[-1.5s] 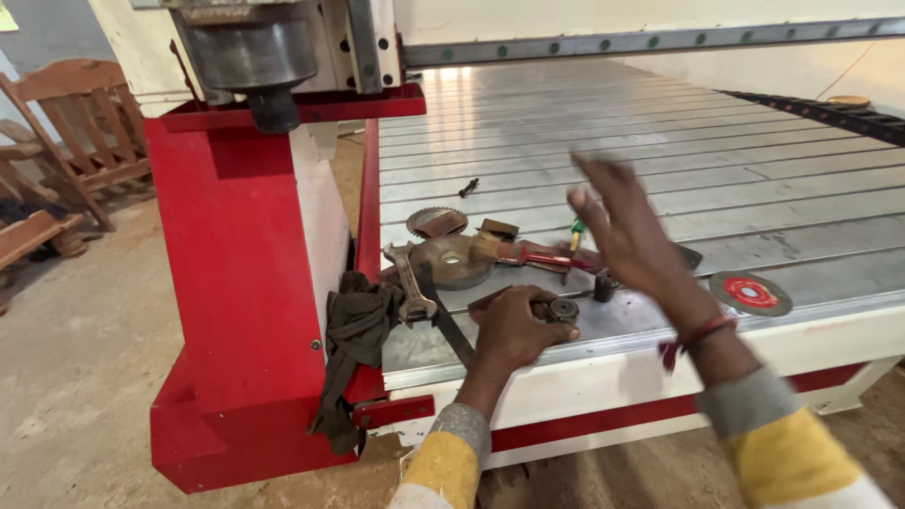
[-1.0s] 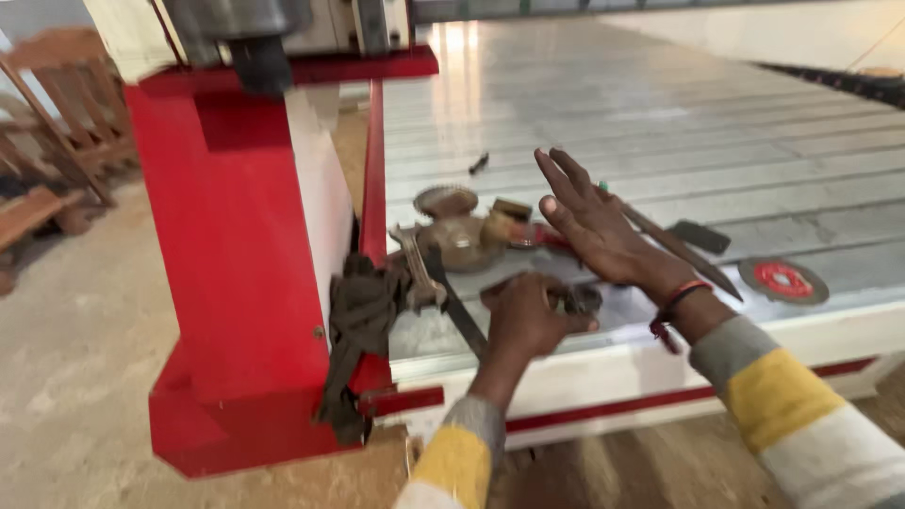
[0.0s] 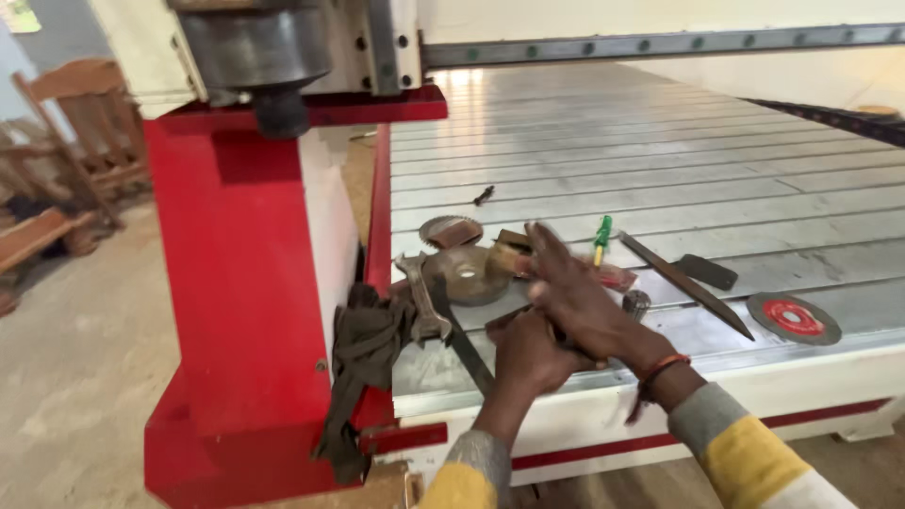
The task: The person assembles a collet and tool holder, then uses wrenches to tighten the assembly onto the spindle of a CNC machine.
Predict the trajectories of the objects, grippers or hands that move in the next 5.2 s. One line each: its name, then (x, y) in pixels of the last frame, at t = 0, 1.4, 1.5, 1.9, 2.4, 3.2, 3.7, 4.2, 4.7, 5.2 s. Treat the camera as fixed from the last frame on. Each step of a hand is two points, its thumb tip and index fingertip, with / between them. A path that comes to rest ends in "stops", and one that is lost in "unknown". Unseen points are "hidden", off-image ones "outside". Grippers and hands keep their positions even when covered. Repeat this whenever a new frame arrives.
open-ended steel wrench: (421, 297) (421, 297) (421, 297) (421, 297) (423, 283) (616, 318) (616, 352) (630, 336) (714, 328) (650, 316)
left hand: (604, 359)/(576, 314) (602, 338)/(576, 302) (599, 342)/(571, 305) (596, 345)/(573, 319) (583, 353)/(563, 332) (599, 340)/(572, 307) (591, 325)/(570, 305) (589, 322)/(564, 294) (590, 327)/(566, 301) (585, 329)/(560, 306)
right hand: (526, 277)/(523, 215) (596, 320)/(585, 298) (594, 298)/(585, 277) (477, 277)/(489, 272) (430, 309)/(444, 284) (668, 376)/(671, 315) (659, 419)/(648, 353) (666, 427)/(659, 353) (694, 419)/(711, 354) (655, 391)/(661, 321)

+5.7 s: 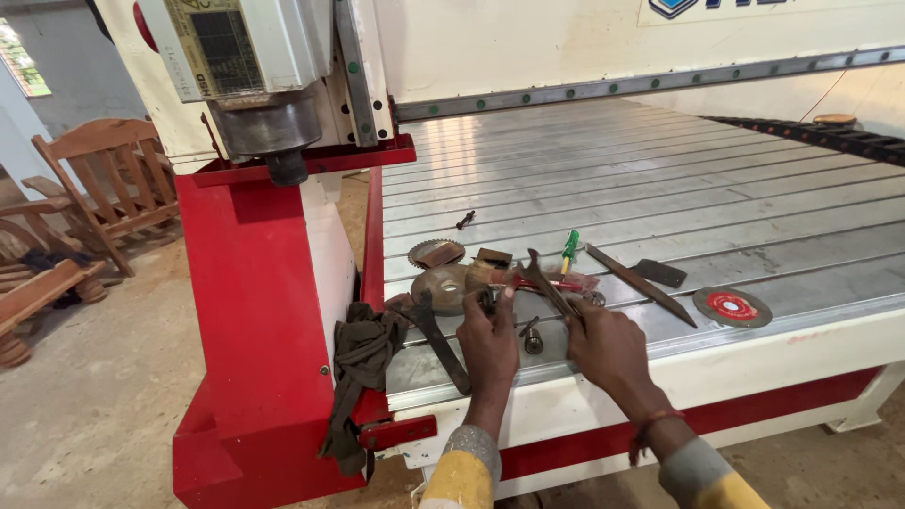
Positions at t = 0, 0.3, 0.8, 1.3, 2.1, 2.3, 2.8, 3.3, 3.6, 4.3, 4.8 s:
black collet nut: (488, 300) (490, 300) (493, 305) (494, 306) (548, 289) (782, 308) (837, 308) (876, 310) (860, 310) (726, 313) (643, 444)
slotted steel collet: hidden hidden outside outside outside outside outside outside outside (825, 320) (729, 423)
left hand: (512, 291)/(498, 298) (511, 291)/(497, 298) (518, 295)/(495, 299) (518, 299)/(496, 305) (583, 291)/(551, 274) (803, 333)/(766, 300) (860, 330)/(820, 294) (901, 330)/(865, 304) (880, 329)/(846, 304) (725, 322)/(729, 320) (684, 487)/(652, 409)
right hand: (570, 320)/(571, 305) (545, 302)/(548, 294) (535, 340)/(536, 320) (531, 350)/(530, 324) (657, 336)/(659, 319) (814, 331)/(812, 317) outside outside outside (792, 367)/(779, 335) (687, 461)/(678, 421)

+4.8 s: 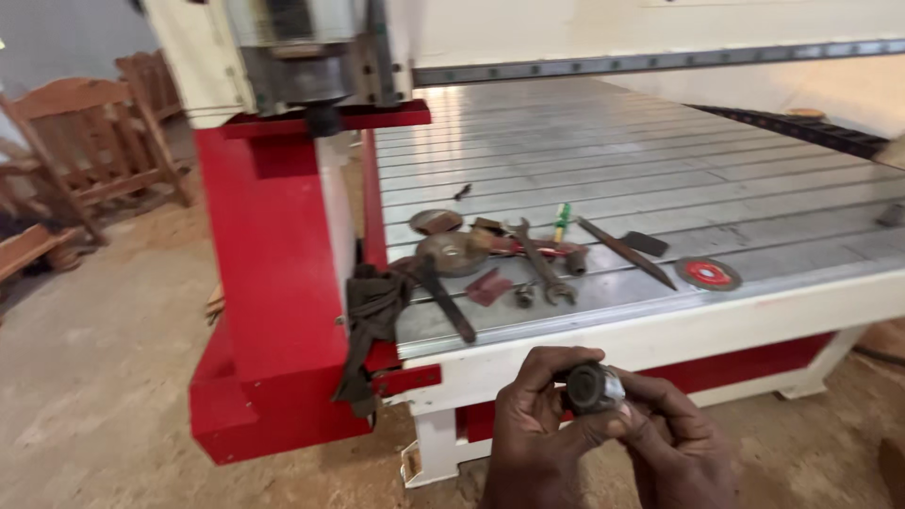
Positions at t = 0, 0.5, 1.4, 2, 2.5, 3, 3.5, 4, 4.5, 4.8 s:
black collet nut: (593, 387) (566, 474) (480, 393) hidden hidden (459, 323) stops
slotted steel collet: (523, 296) (523, 296) (523, 296) (523, 296) (484, 285) (550, 418) (532, 385) (498, 314) (496, 301) (495, 303)
slotted steel collet: (667, 364) (556, 482) (576, 455) (613, 436) (644, 439) (614, 445) (612, 447) (645, 446) (625, 442) (622, 440)
left hand: (626, 423)/(601, 359) outside/(574, 437) (518, 413)/(494, 373) (500, 315)/(479, 290) (488, 287)/(487, 274) (519, 402)/(530, 406) (516, 384)/(511, 363) (497, 323)/(489, 309) (502, 312)/(497, 299) (501, 315)/(494, 295)
right hand: (627, 410)/(621, 376) (602, 468)/(587, 421) (600, 449)/(573, 426) (626, 438)/(601, 421) (642, 445)/(611, 427) (619, 448)/(591, 424) (612, 450)/(588, 426) (646, 455)/(608, 421) (631, 450)/(600, 424) (631, 446)/(600, 423)

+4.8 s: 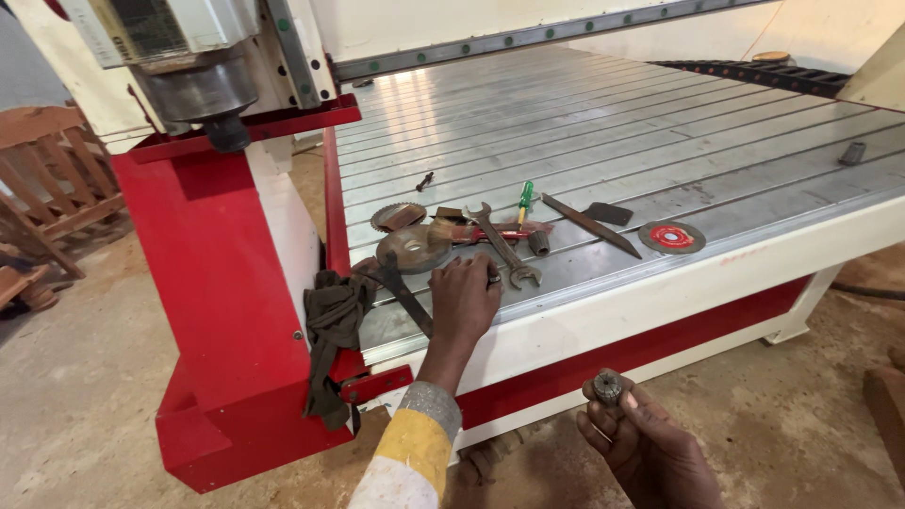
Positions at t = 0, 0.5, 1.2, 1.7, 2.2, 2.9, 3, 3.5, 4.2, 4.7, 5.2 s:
slotted steel collet: (608, 386) (499, 362) (329, 367) (379, 322) (382, 311) (375, 310) (373, 310) (376, 312) (440, 355) (437, 360) (405, 324)
reddish-brown sandpaper piece: (447, 277) (447, 277) (447, 277) (447, 277) (445, 211) (410, 333) (410, 333) (422, 314) (455, 335) (460, 341) (463, 319)
left hand: (500, 286)/(491, 268) (491, 370)/(488, 352) (311, 366)/(326, 343) (393, 338)/(378, 303) (396, 327)/(382, 300) (387, 314)/(374, 296) (388, 314)/(375, 298) (397, 321)/(379, 297) (452, 377)/(437, 331) (450, 381)/(430, 337) (421, 338)/(401, 311)
right hand: (633, 395)/(603, 377) (516, 371)/(509, 354) (424, 269)/(422, 251) (488, 260)/(481, 243) (460, 220)/(463, 213) (408, 345)/(414, 323) (414, 344)/(417, 324) (419, 307)/(436, 311) (455, 337)/(459, 335) (455, 346)/(462, 354) (452, 323)/(456, 316)

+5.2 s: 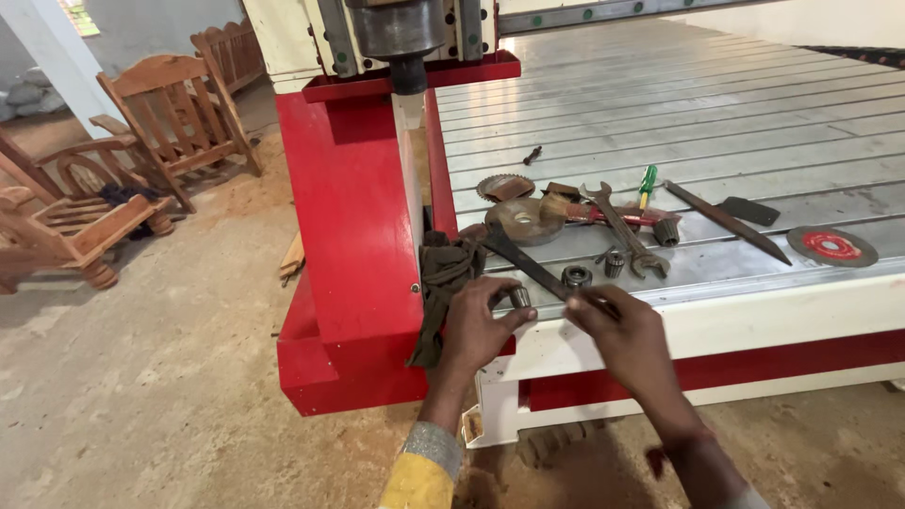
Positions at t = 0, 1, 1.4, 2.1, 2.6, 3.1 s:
reddish-brown sandpaper piece: (591, 301) (542, 286) (539, 282) (547, 290) (544, 279) (549, 291)
left hand: (535, 314)/(516, 284) (529, 314)/(515, 291) (530, 311)/(516, 289) (529, 316)/(515, 296) (534, 321)/(519, 303) (526, 312)/(523, 290)
right hand: (574, 303)/(576, 298) (519, 286)/(534, 290) (520, 290)/(532, 295) (523, 289)/(537, 300) stops

